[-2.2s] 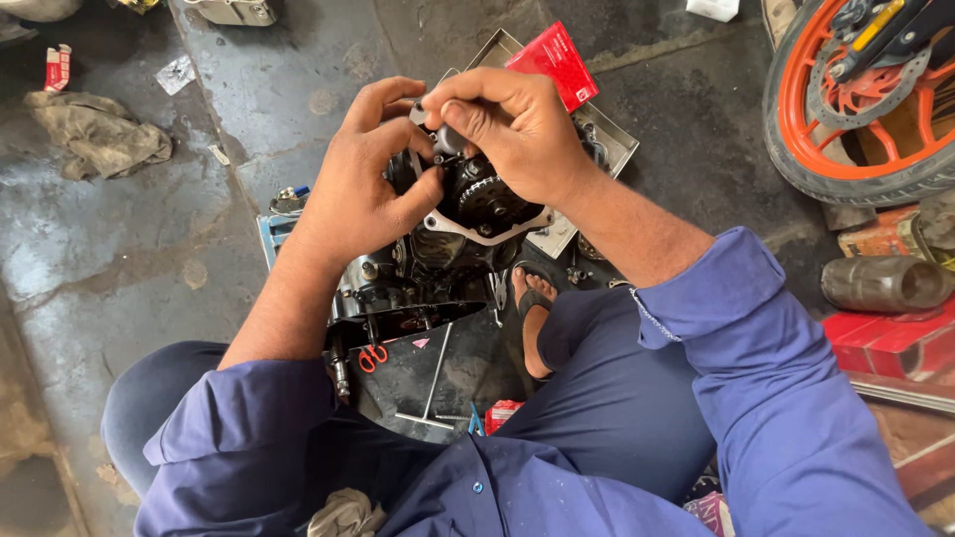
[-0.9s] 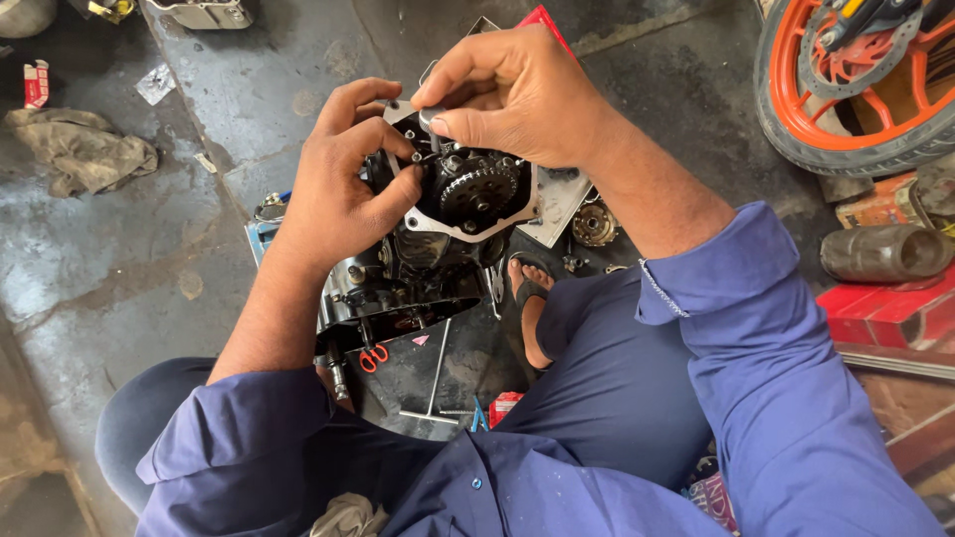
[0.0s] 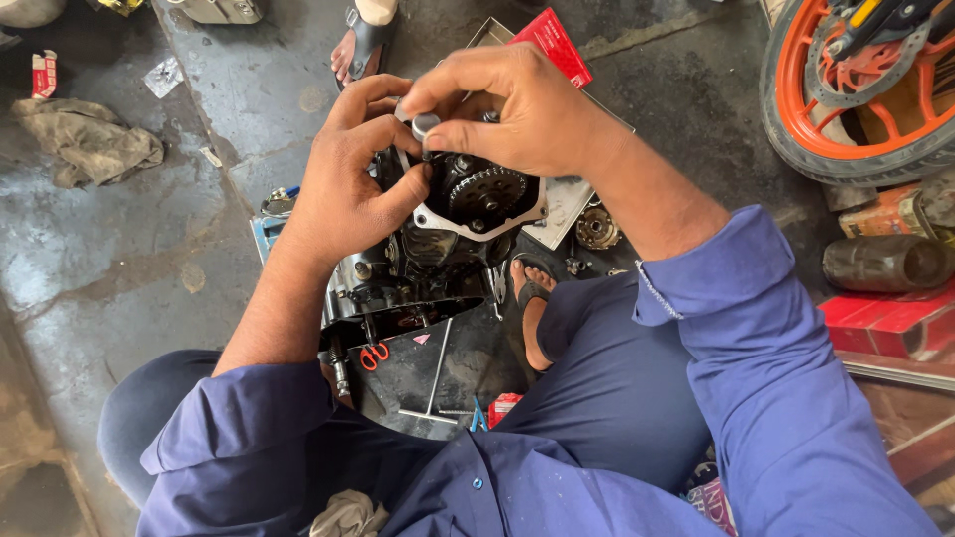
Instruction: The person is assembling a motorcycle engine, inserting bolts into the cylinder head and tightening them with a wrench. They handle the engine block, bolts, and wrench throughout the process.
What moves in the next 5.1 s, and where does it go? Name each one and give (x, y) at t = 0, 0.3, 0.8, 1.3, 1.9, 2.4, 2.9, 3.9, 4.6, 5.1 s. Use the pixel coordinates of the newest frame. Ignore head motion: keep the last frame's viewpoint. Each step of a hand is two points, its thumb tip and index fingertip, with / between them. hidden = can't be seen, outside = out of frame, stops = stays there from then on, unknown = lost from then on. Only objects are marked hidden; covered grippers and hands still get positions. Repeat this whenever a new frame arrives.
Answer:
small metal tappet adjuster tool with round knob: (425, 128) (424, 135) (423, 130) (422, 125) (428, 123) (424, 103) (420, 114) (426, 97) stops
left hand: (422, 174)/(412, 155) (404, 172)/(414, 152) (397, 162)/(416, 135) (419, 172)/(421, 145) (413, 158)/(419, 136) (395, 125)/(398, 101) (390, 124)/(392, 99) (430, 134)/(416, 114) (430, 127)/(430, 101) (427, 125)/(423, 102)
right hand: (430, 143)/(411, 110) (421, 140)/(403, 129) (404, 146)/(407, 125) (392, 152)/(423, 114) (394, 152)/(445, 116) (417, 110)/(414, 78) (418, 116)/(407, 94) (395, 126)/(463, 92) (416, 98)/(404, 74) (401, 119)/(456, 84)

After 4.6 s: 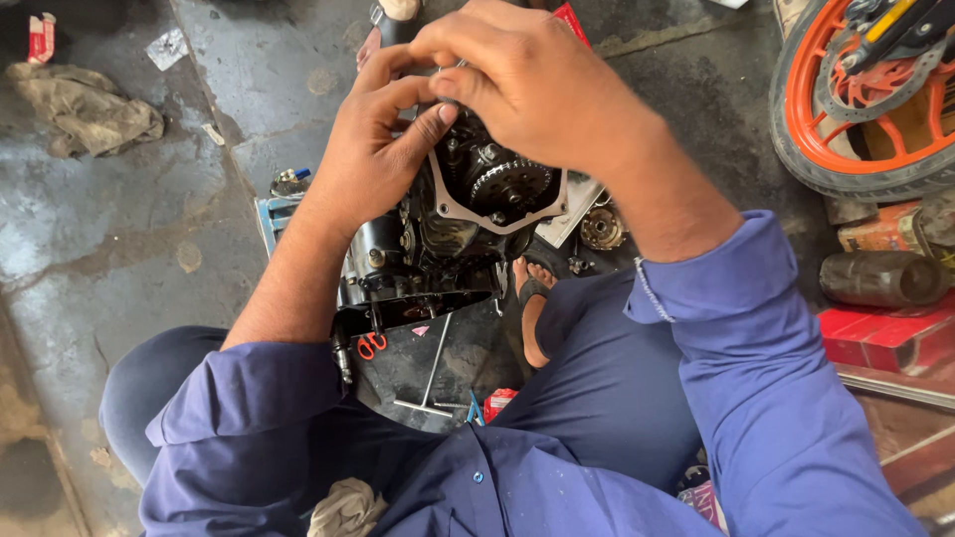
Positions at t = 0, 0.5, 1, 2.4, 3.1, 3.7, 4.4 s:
small metal tappet adjuster tool with round knob: (448, 80) (448, 80) (452, 76) (448, 82) (446, 80) (449, 59) (496, 8)
left hand: (450, 112)/(450, 86) (447, 110)/(444, 87) (447, 106)/(445, 85) (444, 102)/(447, 94) (440, 98)/(441, 91) (387, 58)/(400, 53) (465, 99)/(454, 73)
right hand: (442, 80)/(431, 54) (422, 102)/(480, 69) (413, 102)/(483, 68) (458, 88)/(435, 71) (442, 94)/(438, 73) (450, 67)/(456, 49) (501, 2)/outside

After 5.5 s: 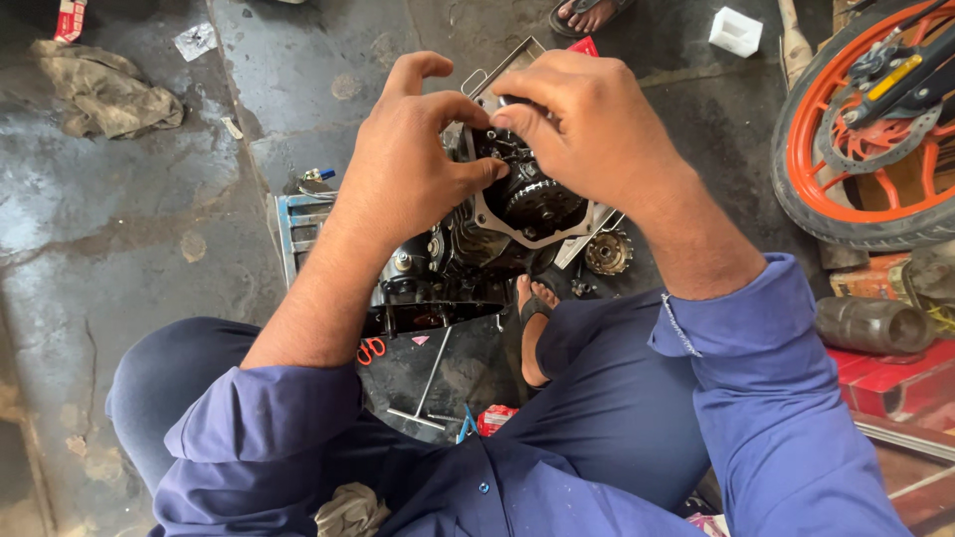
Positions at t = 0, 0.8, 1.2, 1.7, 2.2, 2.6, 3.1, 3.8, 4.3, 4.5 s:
small metal tappet adjuster tool with round knob: (498, 109) (485, 108) (498, 112) (493, 105) (489, 97) (493, 109) (498, 104) (496, 108) (482, 125) (478, 132)
left hand: (496, 173)/(475, 121) (491, 174)/(471, 125) (493, 175)/(483, 129) (490, 171)/(491, 118) (481, 163)/(470, 126) (478, 169)/(464, 131) (474, 173)/(461, 137) (470, 172)/(465, 160) (464, 180)/(455, 165) (462, 179)/(452, 163)
right hand: (497, 118)/(498, 90) (477, 120)/(488, 91) (499, 117)/(479, 98) (496, 122)/(487, 95) (486, 109)/(476, 84) (493, 114)/(466, 102) (492, 103)/(469, 93) (490, 103)/(472, 90) (477, 128)/(463, 110) (478, 137)/(462, 118)

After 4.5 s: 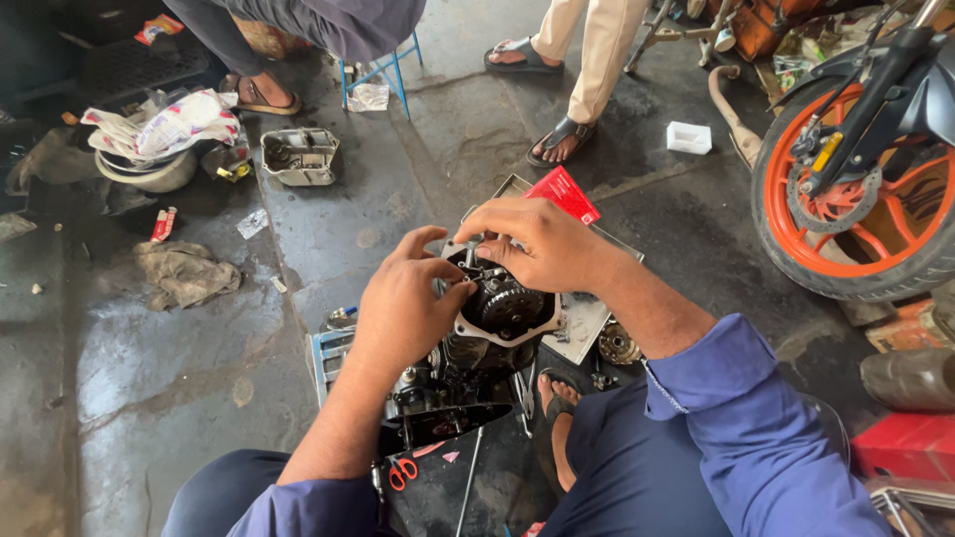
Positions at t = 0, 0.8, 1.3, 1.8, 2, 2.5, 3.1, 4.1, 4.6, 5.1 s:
small metal tappet adjuster tool with round knob: (475, 248) (464, 269) (448, 273) (440, 275) (441, 279) (440, 272) (442, 274) (449, 280) stops
left hand: (470, 289)/(460, 277) (460, 298)/(455, 278) (450, 296)/(440, 283) (449, 294)/(442, 280) (448, 296)/(442, 284) (448, 295)/(438, 284) (449, 295)/(438, 286) (454, 316)/(445, 291) (439, 312)/(442, 288) (439, 316)/(447, 287)
right hand: (476, 252)/(459, 239) (476, 264)/(449, 257) (452, 275)/(428, 275) (437, 281)/(425, 262) (434, 286)/(416, 273) (421, 291)/(424, 262) (433, 287)/(428, 265) (448, 289)/(445, 269) (429, 289)/(470, 274) (431, 296)/(467, 276)

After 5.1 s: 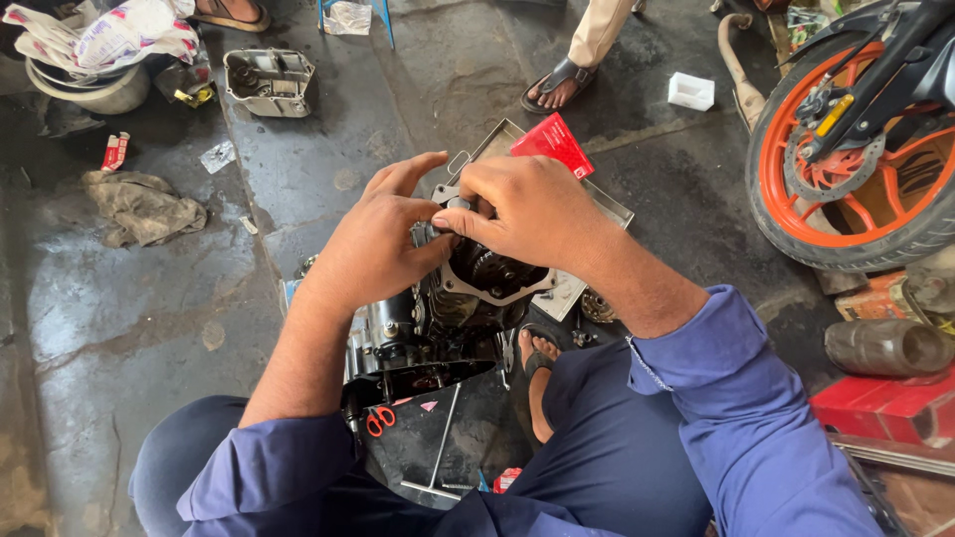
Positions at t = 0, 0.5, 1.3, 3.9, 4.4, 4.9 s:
small metal tappet adjuster tool with round knob: (460, 204) (453, 203) (455, 196) (475, 208) (498, 174) (542, 171)
left hand: (444, 249)/(453, 216) (446, 247)/(450, 223) (452, 232)/(450, 215) unknown
right hand: (437, 224)/(479, 203) (447, 220)/(452, 196) (419, 212)/(446, 185) (456, 224)/(451, 194) (478, 192)/(469, 165) (502, 184)/(497, 189)

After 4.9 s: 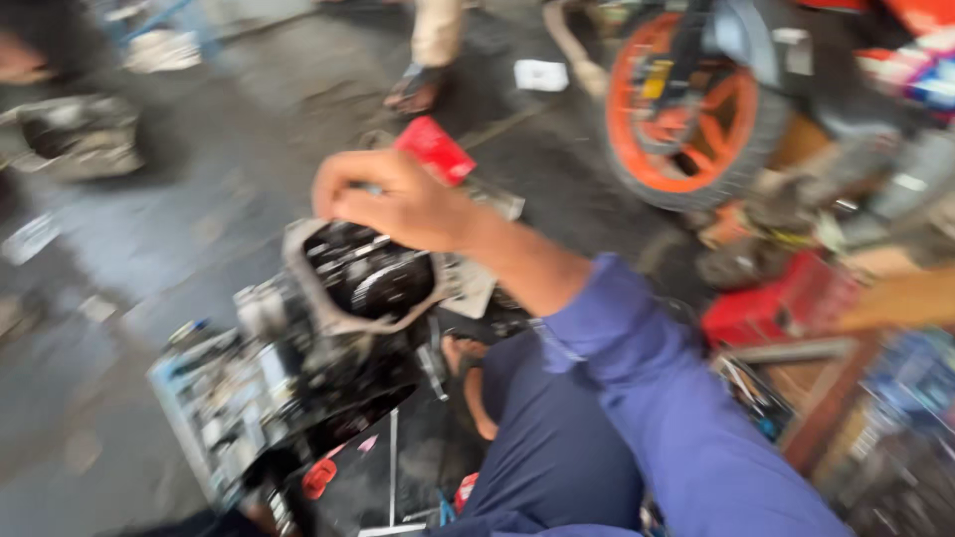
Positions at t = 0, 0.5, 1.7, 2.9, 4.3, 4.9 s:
small metal tappet adjuster tool with round knob: (367, 189) (349, 250) hidden hidden hidden (356, 194)
left hand: outside/(39, 413) (77, 374)/(165, 363) (132, 346)/(210, 353) (65, 367)/(186, 356) (170, 308)/(233, 321) (349, 267)/(334, 231)
right hand: (325, 213)/(323, 219) (349, 271)/(347, 256) (361, 210)/(364, 204) (355, 224)/(355, 212) (363, 250)/(359, 235) (370, 204)/(339, 185)

